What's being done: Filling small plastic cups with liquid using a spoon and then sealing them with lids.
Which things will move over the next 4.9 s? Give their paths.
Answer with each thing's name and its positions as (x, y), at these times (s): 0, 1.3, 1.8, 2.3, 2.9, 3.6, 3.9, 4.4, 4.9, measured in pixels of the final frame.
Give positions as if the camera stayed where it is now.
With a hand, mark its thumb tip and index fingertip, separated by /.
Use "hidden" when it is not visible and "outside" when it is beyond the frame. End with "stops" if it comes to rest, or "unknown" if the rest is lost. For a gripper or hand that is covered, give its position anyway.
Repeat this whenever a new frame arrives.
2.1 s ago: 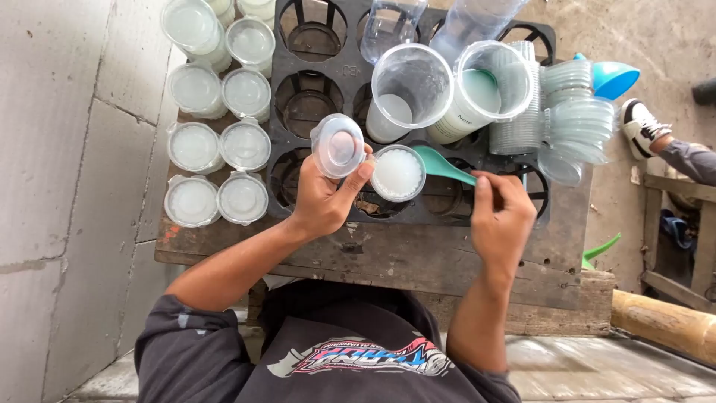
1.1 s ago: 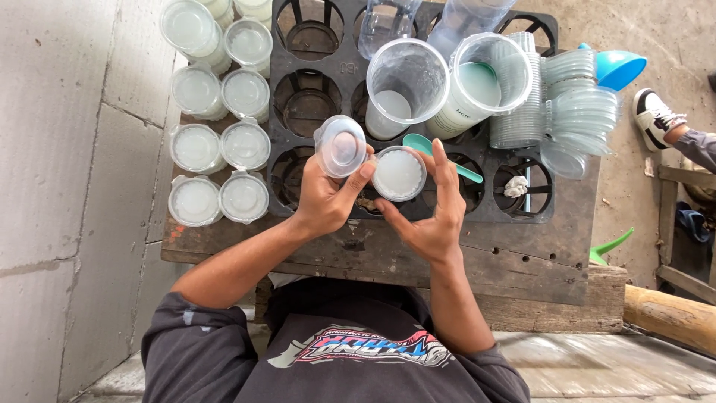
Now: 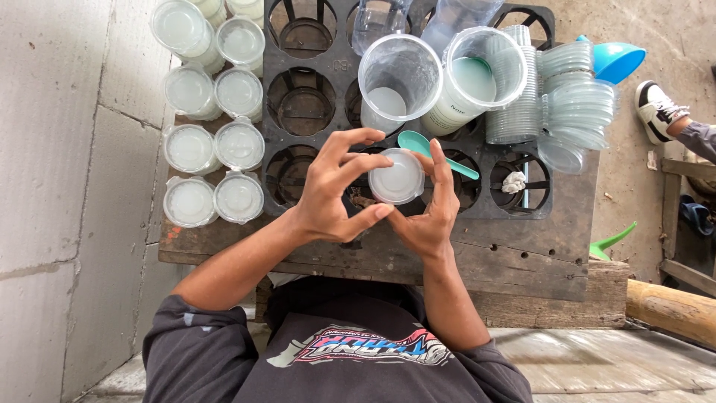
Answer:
small filled cup with hinged lid: (396, 177) (389, 177) (389, 176) (388, 175) (389, 173) (385, 170) (387, 166) stops
left hand: (393, 211)/(391, 163) (398, 200)/(387, 164) (396, 200)/(388, 163) (398, 201)/(387, 162) (362, 158)/(358, 162) (366, 165)/(360, 182) (372, 161)/(364, 183) (377, 172)/(366, 191) (374, 166)/(366, 154)
right hand: (373, 193)/(437, 143) (421, 186)/(410, 195) (408, 181)/(413, 200) (406, 180)/(414, 201) (410, 176)/(416, 198) (403, 176)/(407, 199) (406, 173)/(407, 195) stops

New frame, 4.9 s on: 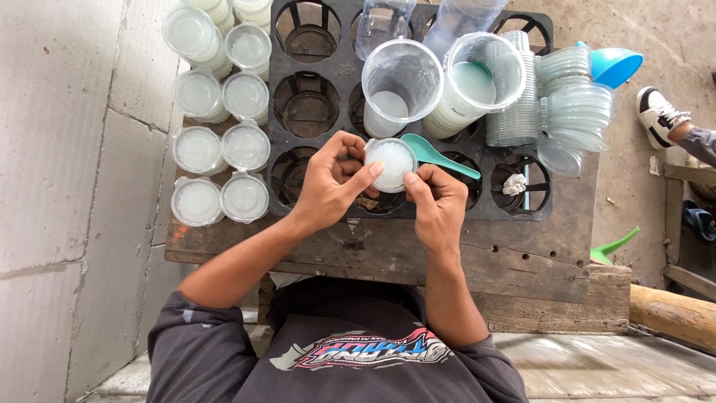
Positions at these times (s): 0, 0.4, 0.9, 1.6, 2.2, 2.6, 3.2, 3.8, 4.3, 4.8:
small filled cup with hinged lid: (390, 165) (393, 178) (393, 181) (401, 184) (384, 198) (351, 186) (244, 33) (247, 39) (249, 37) (242, 31)
left hand: (377, 166)/(369, 154) (378, 174)/(374, 163) (380, 176)/(377, 163) (404, 216)/(393, 141) (385, 213)/(400, 178) (353, 203)/(366, 167) (248, 58)/(225, 38) (250, 58)/(228, 50) (252, 56)/(232, 34) unknown
right hand: (408, 171)/(408, 192) (419, 169)/(416, 188) (415, 170)/(417, 194) (426, 177)/(420, 197) (403, 193)/(400, 211) (390, 205)/(382, 211) (382, 203)/(385, 204) (377, 202)/(382, 203) (380, 204)/(386, 204) (427, 196)/(437, 193)

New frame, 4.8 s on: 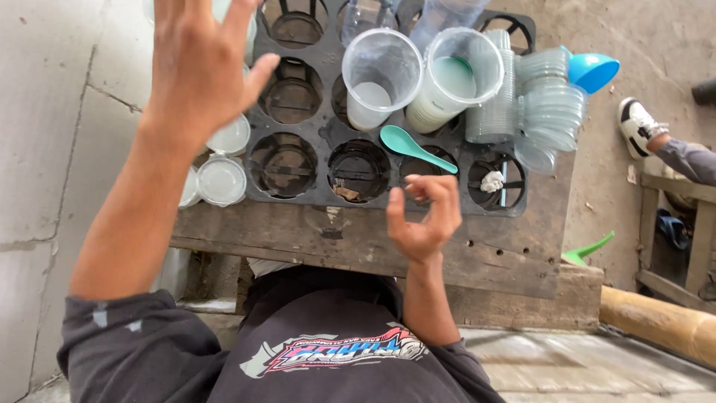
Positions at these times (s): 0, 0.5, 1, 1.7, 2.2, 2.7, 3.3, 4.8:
clear cup with hinged lid: hidden hidden hidden hidden hidden (495, 164) (484, 168) (505, 228)
clear cup with hinged lid: hidden hidden hidden hidden hidden (497, 157) (489, 164) (461, 184)
right hand: (401, 187)/(411, 184) (508, 137)/(509, 124) (508, 132)/(507, 129) (507, 125)/(510, 127) (505, 128)/(509, 130) (510, 147)/(506, 148) (503, 160)/(504, 168) (521, 213)/(538, 213)

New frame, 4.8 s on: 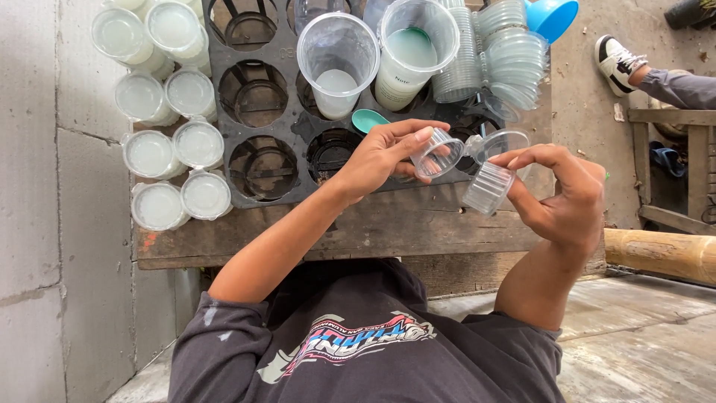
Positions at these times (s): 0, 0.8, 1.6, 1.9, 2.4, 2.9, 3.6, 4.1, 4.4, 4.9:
clear cup with hinged lid: (489, 188) (365, 183) (393, 211) stops
clear cup with hinged lid: (437, 153) (319, 159) (392, 167) (450, 157) (466, 106) (468, 95) hidden hidden hidden hidden
left hand: (428, 134)/(449, 130) (281, 155)/(307, 119) (371, 159)/(394, 135) (448, 138)/(457, 122) (455, 117)/(464, 81) (450, 102)/(458, 83) (454, 91)/(456, 82) (450, 87)/(457, 86) (439, 103)/(446, 86) (363, 187)/(357, 166)
right hand: (500, 170)/(515, 167) (374, 169)/(368, 160) (401, 213)/(429, 196) (434, 157)/(460, 135) (462, 118)/(471, 97) (460, 105)/(470, 95) (477, 93)/(477, 83) (472, 83)/(475, 71) (460, 159)/(465, 141) (361, 244)/(359, 237)

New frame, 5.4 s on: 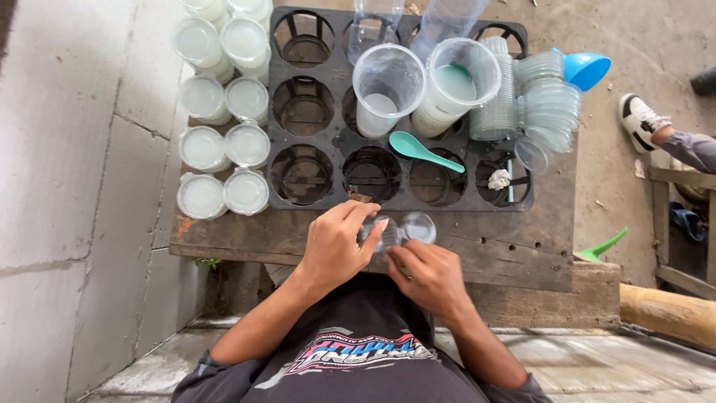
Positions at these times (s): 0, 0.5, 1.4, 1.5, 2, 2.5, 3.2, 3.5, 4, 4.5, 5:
teal plastic spoon: (423, 153) (423, 153) (423, 153) (423, 153) (419, 148) (430, 162) (492, 74) (490, 77) (479, 78) (480, 81) (485, 83)
clear cup with hinged lid: (416, 229) (397, 260) (363, 238) (358, 226) (348, 193) (348, 187) (367, 157) (365, 153) (369, 159) stops
left hand: (381, 221)/(380, 207) (388, 230)/(391, 238) (360, 207)/(361, 202) (352, 196)/(352, 190) (331, 166)/(328, 162) (329, 160)/(326, 158) (345, 136)/(340, 137) (343, 133)/(341, 138) (346, 140)/(346, 143) stops
right hand: (388, 257)/(392, 251) (425, 274)/(413, 269) (388, 241)/(385, 225) (407, 213)/(409, 184) (432, 166)/(431, 150) (451, 166)/(451, 164) (536, 69)/(522, 68) (532, 67)/(517, 68) (519, 67)/(508, 70) (518, 66)/(504, 72) (537, 65)/(518, 69)

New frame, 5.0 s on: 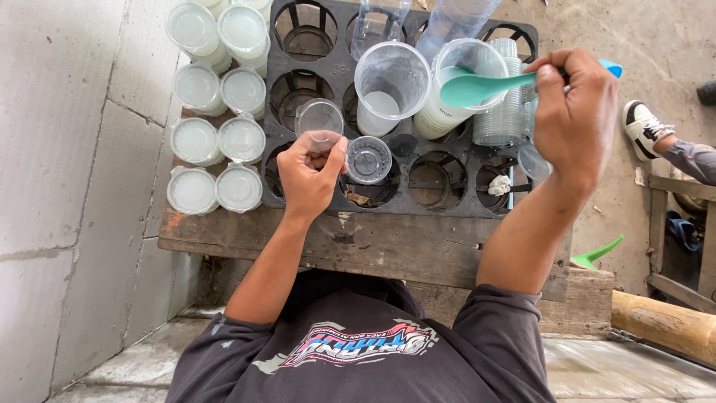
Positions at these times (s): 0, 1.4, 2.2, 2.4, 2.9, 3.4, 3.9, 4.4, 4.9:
teal plastic spoon: (492, 86) (457, 108) (495, 70) (498, 67) (495, 65) (485, 65) (481, 75) (505, 70) (418, 114)
clear cup with hinged lid: (367, 160) (366, 162) (378, 148) (378, 138) (386, 148) (382, 152) (378, 150) stops
left hand: (343, 141)/(344, 144) (342, 144)/(343, 147) (353, 126)/(353, 132) (354, 112)/(350, 121) (363, 126)/(358, 131) (362, 128)/(357, 134) (357, 124)/(352, 130) stops
right hand: (548, 70)/(528, 73) (506, 82)/(495, 85) (546, 62)/(531, 63) (550, 61)/(534, 60) (539, 59)/(527, 59) (525, 56)/(516, 58) (510, 61)/(502, 66) (560, 54)/(544, 57) (458, 87)/(452, 92)

